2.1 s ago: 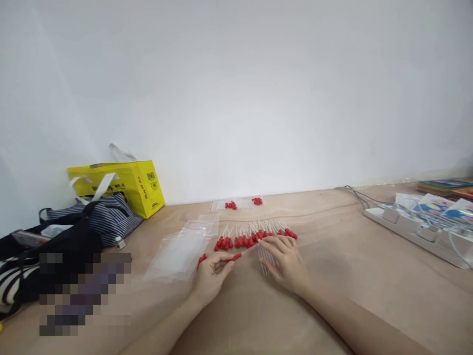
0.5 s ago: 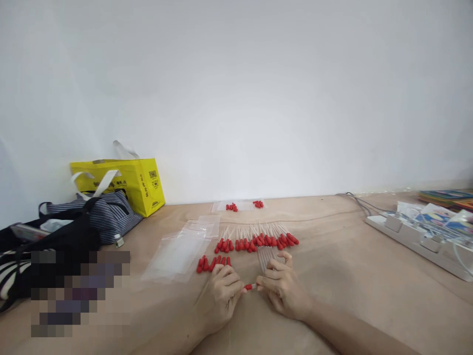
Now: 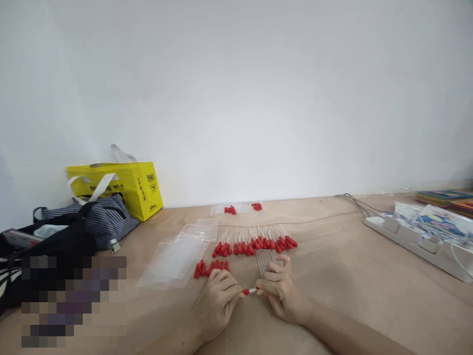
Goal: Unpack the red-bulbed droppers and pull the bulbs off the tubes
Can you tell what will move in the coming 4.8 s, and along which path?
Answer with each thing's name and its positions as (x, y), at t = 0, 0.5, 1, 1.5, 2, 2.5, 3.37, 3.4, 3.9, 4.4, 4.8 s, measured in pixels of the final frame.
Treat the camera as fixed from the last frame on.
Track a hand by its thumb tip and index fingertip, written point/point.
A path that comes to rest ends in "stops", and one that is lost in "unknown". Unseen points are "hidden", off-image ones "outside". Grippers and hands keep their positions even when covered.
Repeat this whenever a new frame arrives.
red rubber bulb: (245, 292) (207, 255) (203, 257) (197, 256) hidden hidden hidden hidden hidden hidden hidden
clear dropper tube: (255, 290) (276, 254) (276, 266) (274, 266) (274, 266) hidden hidden hidden hidden hidden hidden
red rubber bulb: (215, 252) (215, 252) (215, 252) (215, 252) (220, 247) (235, 273) (244, 289) (243, 289) (203, 256) (197, 261) (200, 258)
clear dropper tube: hidden hidden hidden hidden hidden (249, 265) (252, 289) (252, 289) (280, 252) (281, 265) (277, 266)
left hand: (241, 290)/(238, 304) (208, 257)/(215, 247) (206, 257)/(207, 246) (208, 251)/(208, 252) (225, 244)/(222, 248) (229, 274)/(229, 278) (244, 288)/(246, 297) (242, 287)/(243, 298) (204, 262)/(211, 254) (207, 257)/(203, 260) (207, 252)/(206, 255)
right hand: (261, 289)/(259, 295) (285, 258)/(273, 258) (285, 261)/(276, 262) (280, 261)/(270, 264) (279, 256)/(271, 260) (262, 271)/(254, 257) (257, 286)/(253, 293) (258, 286)/(254, 292) (288, 259)/(277, 254) (287, 262)/(282, 264) (282, 259)/(277, 265)

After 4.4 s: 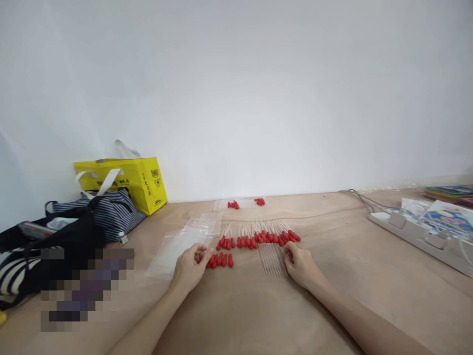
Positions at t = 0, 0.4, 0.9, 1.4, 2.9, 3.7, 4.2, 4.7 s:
red rubber bulb: (220, 245) (220, 245) (221, 241) (239, 269) (228, 266) (200, 252) hidden hidden
clear dropper tube: hidden hidden (227, 229) (254, 262) (272, 269) (283, 259) stops
left hand: (210, 250)/(207, 253) (210, 245)/(210, 248) (222, 236)/(218, 244) (234, 269)/(233, 274) (227, 268)/(229, 272) (208, 247)/(205, 252) (218, 240)/(215, 244) unknown
right hand: (290, 255)/(285, 257) (284, 252)/(279, 258) (285, 249)/(280, 252) (270, 263)/(264, 251) (277, 267)/(272, 273) (287, 252)/(282, 254) stops

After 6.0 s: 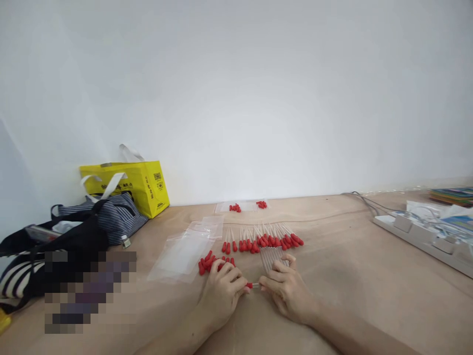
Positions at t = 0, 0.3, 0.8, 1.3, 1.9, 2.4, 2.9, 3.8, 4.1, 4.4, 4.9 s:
red rubber bulb: (248, 286) (225, 272) (194, 251) (199, 252) (203, 249) hidden hidden hidden hidden hidden hidden
clear dropper tube: (257, 284) (279, 270) (290, 252) (289, 263) (287, 263) (286, 264) (286, 264) hidden hidden hidden hidden
red rubber bulb: (225, 248) (225, 248) (225, 248) (225, 248) (225, 248) (224, 246) (217, 241) (248, 271) (249, 277) (222, 265) (208, 244)
clear dropper tube: hidden hidden hidden hidden hidden hidden (224, 228) (258, 271) (258, 276) (286, 254) (289, 259)
left hand: (250, 284)/(244, 291) (231, 273)/(232, 281) (198, 250)/(201, 241) (208, 249)/(206, 247) (211, 245)/(211, 246) (227, 245)/(222, 247) (222, 236)/(220, 242) (245, 270)/(245, 274) (248, 274)/(246, 281) (228, 265)/(230, 268) (206, 247)/(206, 244)
right hand: (265, 285)/(263, 289) (279, 269)/(275, 275) (299, 261)/(289, 254) (295, 261)/(287, 259) (290, 256)/(287, 257) (291, 257)/(284, 257) (288, 250)/(286, 260) (265, 272)/(257, 265) (264, 275)/(260, 278) (288, 255)/(285, 263) (294, 258)/(286, 262)

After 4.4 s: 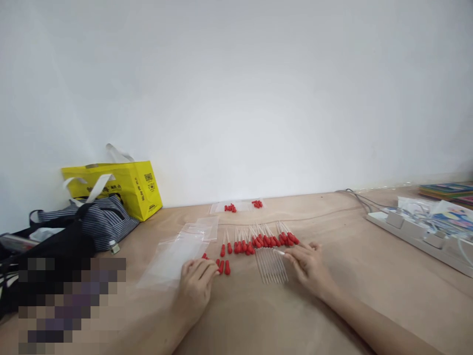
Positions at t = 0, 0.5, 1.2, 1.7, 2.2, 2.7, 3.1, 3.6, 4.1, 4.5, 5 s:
red rubber bulb: (216, 268) (202, 246) (205, 245) (211, 252) (211, 252) (211, 252) (211, 252) (211, 252) hidden hidden hidden
clear dropper tube: (282, 253) (285, 258) (288, 262) (287, 262) (287, 262) hidden hidden hidden hidden hidden hidden
red rubber bulb: (222, 250) (222, 250) (222, 250) (222, 250) (224, 246) (245, 273) (247, 280) (234, 279) (220, 240) hidden hidden
clear dropper tube: (224, 238) (224, 238) (224, 238) (224, 238) (227, 233) (257, 271) (256, 280) (270, 276) (292, 258) (288, 262) hidden
left hand: (222, 267)/(225, 270) (200, 249)/(200, 245) (202, 249)/(201, 247) (212, 244)/(212, 246) (227, 238)/(221, 244) (241, 273)/(241, 277) (246, 279)/(244, 282) (230, 281)/(235, 288) (220, 241)/(221, 238) (237, 238)/(232, 242) (253, 246)/(248, 246)
right hand: (284, 255)/(281, 262) (290, 257)/(282, 260) (295, 258)/(291, 259) (288, 250)/(281, 253) (292, 245)/(286, 248) (260, 274)/(253, 258) (261, 281)/(255, 283) (274, 276)/(272, 282) (298, 255)/(287, 249) (294, 259)/(285, 254) (293, 253)/(288, 254)

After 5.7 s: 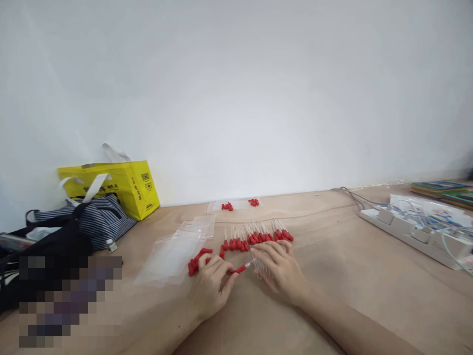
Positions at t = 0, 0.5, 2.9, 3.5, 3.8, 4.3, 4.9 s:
clear dropper tube: (251, 262) (254, 278) (288, 257) (289, 264) (289, 264) hidden hidden
red rubber bulb: (226, 246) (226, 246) (213, 227) (238, 284) (238, 290) (229, 283) (211, 237)
clear dropper tube: (225, 233) (225, 233) (224, 217) (249, 284) (247, 288) (261, 279) (292, 252)
left hand: (234, 273)/(234, 277) (234, 274)/(236, 278) (219, 226)/(218, 230) (241, 284)/(243, 285) (239, 287)/(236, 295) (226, 282)/(230, 291) (213, 243)/(212, 240)
right hand: (258, 268)/(252, 254) (250, 280)/(250, 274) (287, 243)/(284, 243) (253, 282)/(243, 279) (256, 287)/(250, 291) (268, 276)/(263, 280) (300, 253)/(290, 252)

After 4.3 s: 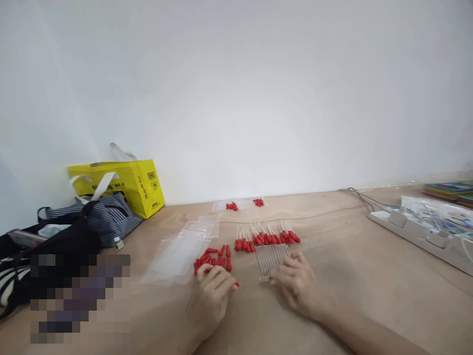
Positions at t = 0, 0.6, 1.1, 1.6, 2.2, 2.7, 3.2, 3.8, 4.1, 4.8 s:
red rubber bulb: (236, 284) (217, 236) hidden hidden hidden hidden hidden hidden hidden hidden
clear dropper tube: (269, 281) (299, 254) (295, 260) (294, 262) hidden hidden hidden hidden hidden hidden
red rubber bulb: (237, 246) (237, 246) (238, 244) (239, 244) (244, 281) (247, 287) (247, 293) (214, 235) (214, 241) hidden
clear dropper tube: hidden hidden hidden hidden (256, 279) (256, 286) (256, 291) (302, 254) (298, 259) (297, 261)
left hand: (234, 283)/(237, 292) (219, 242)/(218, 239) (242, 240)/(234, 247) (241, 237)/(237, 235) (242, 280)/(237, 283) (247, 284)/(244, 292) (241, 287)/(243, 299) (211, 238)/(211, 236) (219, 233)/(214, 242) (244, 236)/(239, 245)
right hand: (277, 278)/(271, 282) (308, 255)/(298, 253) (299, 256)/(291, 254) (295, 254)/(291, 254) (261, 279)/(254, 266) (261, 282)/(256, 288) (265, 286)/(261, 289) (304, 253)/(306, 262) (298, 252)/(298, 256) (298, 249)/(296, 252)

